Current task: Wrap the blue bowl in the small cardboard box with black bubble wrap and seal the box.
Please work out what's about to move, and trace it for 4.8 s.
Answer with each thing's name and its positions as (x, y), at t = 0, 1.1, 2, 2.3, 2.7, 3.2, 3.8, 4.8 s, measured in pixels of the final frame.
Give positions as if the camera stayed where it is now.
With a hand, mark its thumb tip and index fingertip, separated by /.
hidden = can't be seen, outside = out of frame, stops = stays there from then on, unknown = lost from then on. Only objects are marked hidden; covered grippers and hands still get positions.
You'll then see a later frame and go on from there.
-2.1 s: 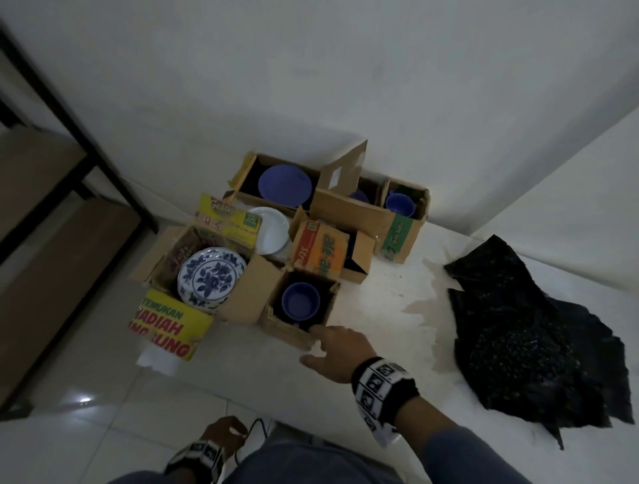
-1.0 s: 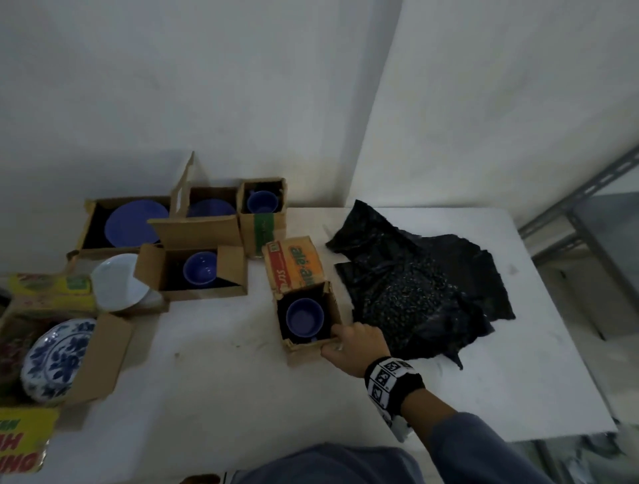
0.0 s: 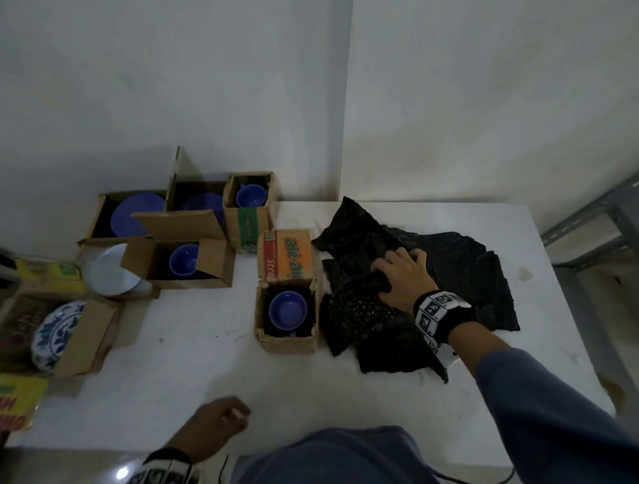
small cardboard box with orange printed flap, holding a blue bowl: (288, 313) (288, 313) (283, 317) (284, 324) (287, 333) (282, 337) (291, 331) (297, 330)
small black bubble wrap sheet: hidden (277, 288) (281, 314) (288, 331) (290, 336) (291, 339) (296, 338) (305, 332)

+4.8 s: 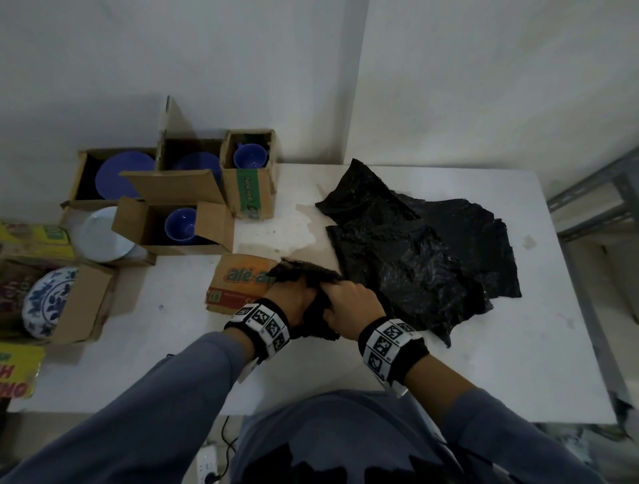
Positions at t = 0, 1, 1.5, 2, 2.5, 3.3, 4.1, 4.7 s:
left hand: (313, 306)/(313, 284) (321, 306)/(324, 287) (317, 314)/(326, 281) (307, 311)/(320, 291) (315, 318)/(324, 285) (309, 326)/(317, 290) (311, 318)/(316, 282) (316, 316)/(323, 285)
right hand: (326, 308)/(321, 287) (333, 292)/(328, 268) (336, 294)/(331, 272) (329, 303)/(328, 274) stops

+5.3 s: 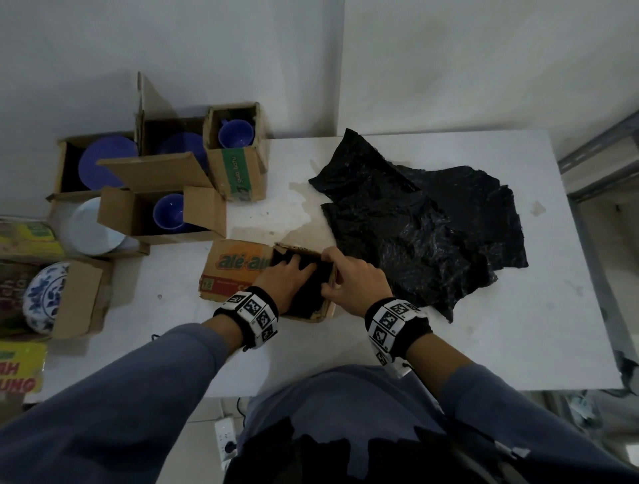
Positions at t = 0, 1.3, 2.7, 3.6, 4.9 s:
small black bubble wrap sheet: (306, 283) (308, 276) (287, 283) (288, 297) (298, 293)
left hand: (296, 296)/(313, 264) (313, 298)/(312, 266) (278, 305)/(280, 291) (271, 299)/(278, 272) (306, 304)/(280, 268)
right hand: (323, 284)/(326, 260) (321, 286)/(325, 260) (317, 306)/(308, 282) (318, 297)/(319, 286) (317, 291)/(317, 273)

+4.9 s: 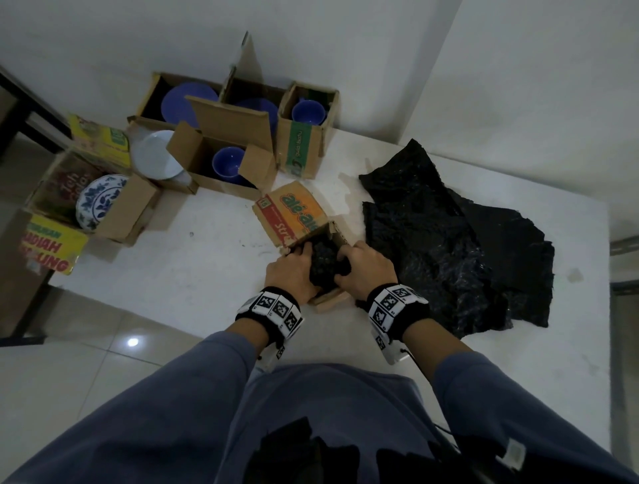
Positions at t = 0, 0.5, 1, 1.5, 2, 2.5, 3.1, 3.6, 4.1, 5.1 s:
small cardboard box with orange printed flap, holding a blue bowl: (323, 264) (321, 265) (319, 267) (321, 272) (318, 275) (321, 270) (321, 270) (321, 268) (322, 267) (342, 192)
small black bubble wrap sheet: (324, 261) (320, 264) (313, 279) (313, 279) (313, 279) hidden hidden hidden hidden hidden
left hand: (321, 284)/(308, 244) (303, 277)/(313, 241) (287, 210)/(269, 192) (302, 244)/(300, 238) (303, 280)/(303, 269) (308, 307)/(305, 270) (312, 307)/(305, 270) (325, 303)/(307, 268) (323, 301)/(309, 267) (295, 262)/(292, 230)
right hand: (335, 275)/(341, 259) (338, 275)/(345, 263) (344, 261)/(349, 248) (324, 245)/(324, 222) (325, 275)/(328, 272) (330, 304)/(356, 300) (329, 304)/(353, 302) (332, 300)/(356, 306) (322, 297)/(355, 270) (335, 219)/(345, 174)

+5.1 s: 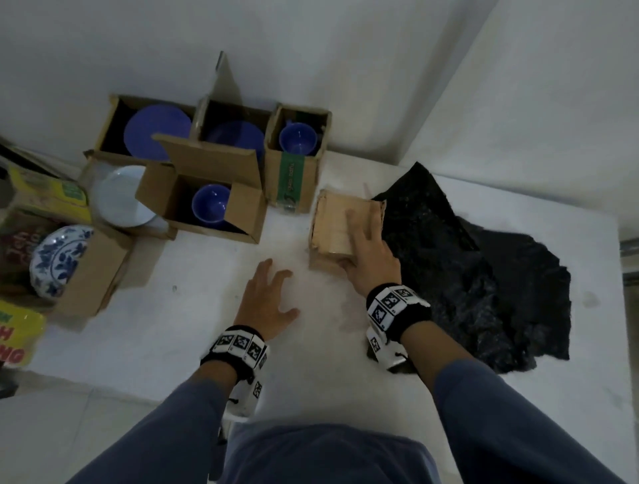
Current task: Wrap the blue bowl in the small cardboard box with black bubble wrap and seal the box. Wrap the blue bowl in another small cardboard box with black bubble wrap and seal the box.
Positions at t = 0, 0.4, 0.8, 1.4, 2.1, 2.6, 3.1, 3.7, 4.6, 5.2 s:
small cardboard box with orange printed flap, holding a blue bowl: (345, 232) (368, 162) (376, 150) stops
small cardboard box with green tape, holding a blue bowl: (297, 156) (297, 156) (297, 156) hidden hidden hidden hidden (330, 311) (320, 299) (320, 299)
large black bubble wrap sheet: (444, 267) (444, 267) (444, 267) (444, 267) (444, 267) (444, 267) (444, 267) (441, 291) (450, 275) (458, 269)
left hand: (298, 311)/(291, 274) (312, 307)/(302, 254) (304, 272)/(304, 251) unknown
right hand: (340, 262)/(349, 213) (368, 186)/(375, 143) (373, 178)/(381, 146) unknown

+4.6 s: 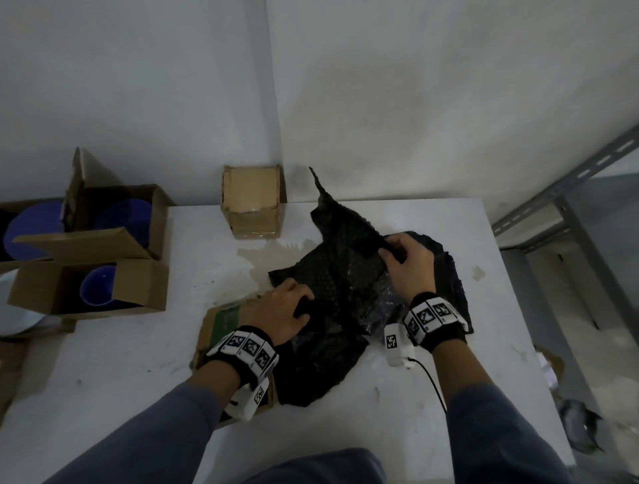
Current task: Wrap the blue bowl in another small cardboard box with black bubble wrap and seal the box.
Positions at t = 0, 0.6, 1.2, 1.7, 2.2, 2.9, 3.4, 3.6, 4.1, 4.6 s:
large black bubble wrap sheet: (344, 289) (324, 283) (229, 369) (238, 375) (255, 368) (241, 364) (245, 360) (245, 360) (244, 361) (254, 357)
left hand: (309, 314)/(312, 299) (301, 234)/(291, 226) (170, 352)/(153, 347) (174, 382)/(173, 353) (209, 412)/(209, 376) (203, 412)/(204, 367) (208, 403)/(207, 366) (212, 400)/(209, 369) (198, 401)/(208, 359) (219, 391)/(211, 360)
right hand: (383, 250)/(383, 246) (366, 227)/(355, 219) (266, 327)/(299, 322) (255, 342)/(261, 318) (255, 391)/(255, 347) (243, 408)/(245, 370) (230, 392)/(234, 352) (228, 398)/(234, 356) (230, 389)/(228, 351) (231, 389)/(228, 354)

